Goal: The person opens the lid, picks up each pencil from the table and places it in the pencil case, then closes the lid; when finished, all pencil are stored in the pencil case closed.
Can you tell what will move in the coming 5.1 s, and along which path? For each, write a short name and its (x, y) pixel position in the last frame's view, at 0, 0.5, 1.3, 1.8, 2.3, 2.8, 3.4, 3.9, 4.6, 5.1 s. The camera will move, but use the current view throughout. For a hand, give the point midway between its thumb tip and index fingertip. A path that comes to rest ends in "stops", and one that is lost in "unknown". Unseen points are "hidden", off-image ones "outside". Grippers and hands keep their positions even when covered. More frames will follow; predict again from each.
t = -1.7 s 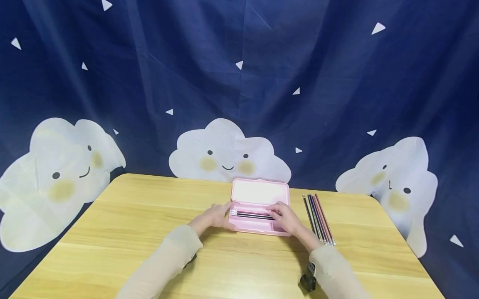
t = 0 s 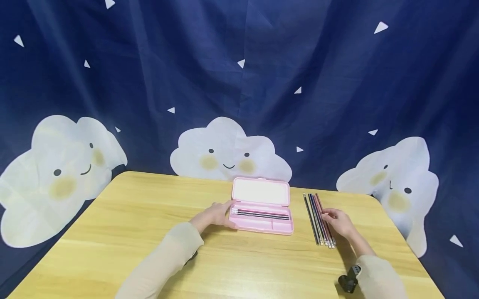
red pencil: (325, 218) (327, 216) (327, 212) (314, 196) (290, 196) (272, 204) (259, 207) (257, 208) (258, 209) (261, 210)
right hand: (323, 213) (326, 216) (331, 215) (319, 203) (297, 201) (279, 208) (266, 210) (263, 210) (264, 210) (277, 212)

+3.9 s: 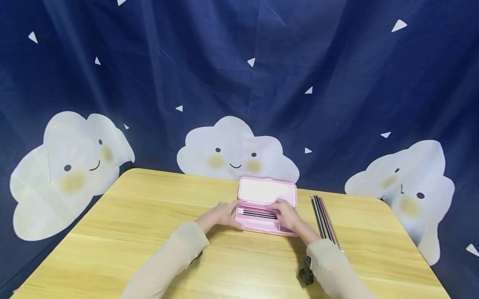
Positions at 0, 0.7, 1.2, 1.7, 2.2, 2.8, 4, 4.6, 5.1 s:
pale yellow pencil: hidden hidden (326, 211) (326, 211) (333, 222) (335, 224) (335, 219) (320, 207) (293, 208)
right hand: (269, 210) (270, 211) (283, 213) (307, 215) (329, 218) (334, 222) (339, 222) (323, 211) (297, 211)

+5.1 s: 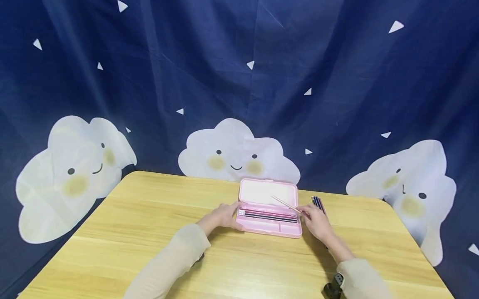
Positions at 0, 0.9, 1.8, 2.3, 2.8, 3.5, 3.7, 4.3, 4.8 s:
pale yellow pencil: (293, 209) (263, 214) (263, 214) (266, 214) stops
red pencil: (320, 203) (320, 203) (320, 203) (320, 203) (320, 203) (320, 203) (320, 203) (329, 225) (333, 224)
right hand: (298, 212) (269, 217) (267, 219) (273, 218) (285, 218) (311, 217) (317, 218) (328, 221) (333, 221)

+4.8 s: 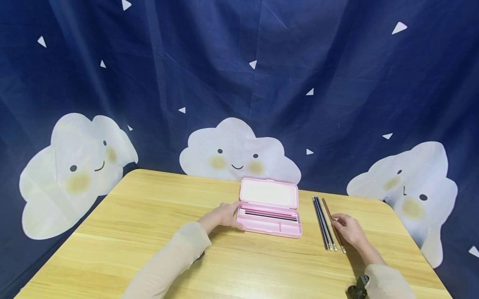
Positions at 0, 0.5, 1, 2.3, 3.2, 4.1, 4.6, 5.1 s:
red pencil: (334, 224) (334, 222) (333, 218) (294, 208) (266, 209) (263, 212) (267, 213) (269, 214)
right hand: (333, 221) (332, 222) (335, 221) (300, 211) (275, 216) (268, 217) (275, 213) (291, 211)

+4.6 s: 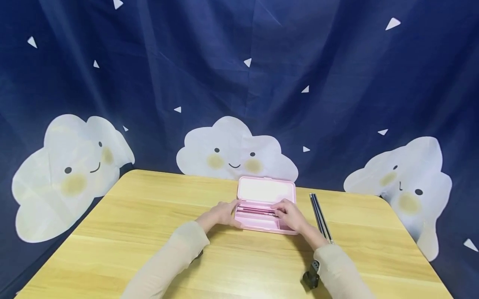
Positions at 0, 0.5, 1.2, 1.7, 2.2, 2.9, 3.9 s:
dark blue pencil: (323, 218) (323, 218) (323, 218) (326, 220) (326, 215) (310, 204) (273, 207)
right hand: (273, 212) (289, 209) (319, 215) (325, 219) (329, 220) (315, 209) (281, 211)

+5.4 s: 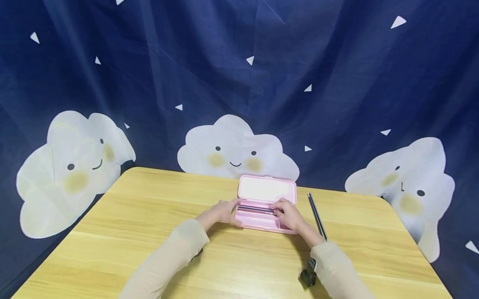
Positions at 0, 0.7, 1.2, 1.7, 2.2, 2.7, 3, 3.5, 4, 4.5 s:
gray-blue pencil: (319, 218) (319, 218) (319, 218) (321, 221) (324, 220) (324, 212) (315, 208) (294, 204) (279, 206) (263, 207)
right hand: (270, 211) (285, 211) (300, 212) (318, 216) (323, 219) (327, 214) (318, 210) (301, 208) (286, 209) (273, 209)

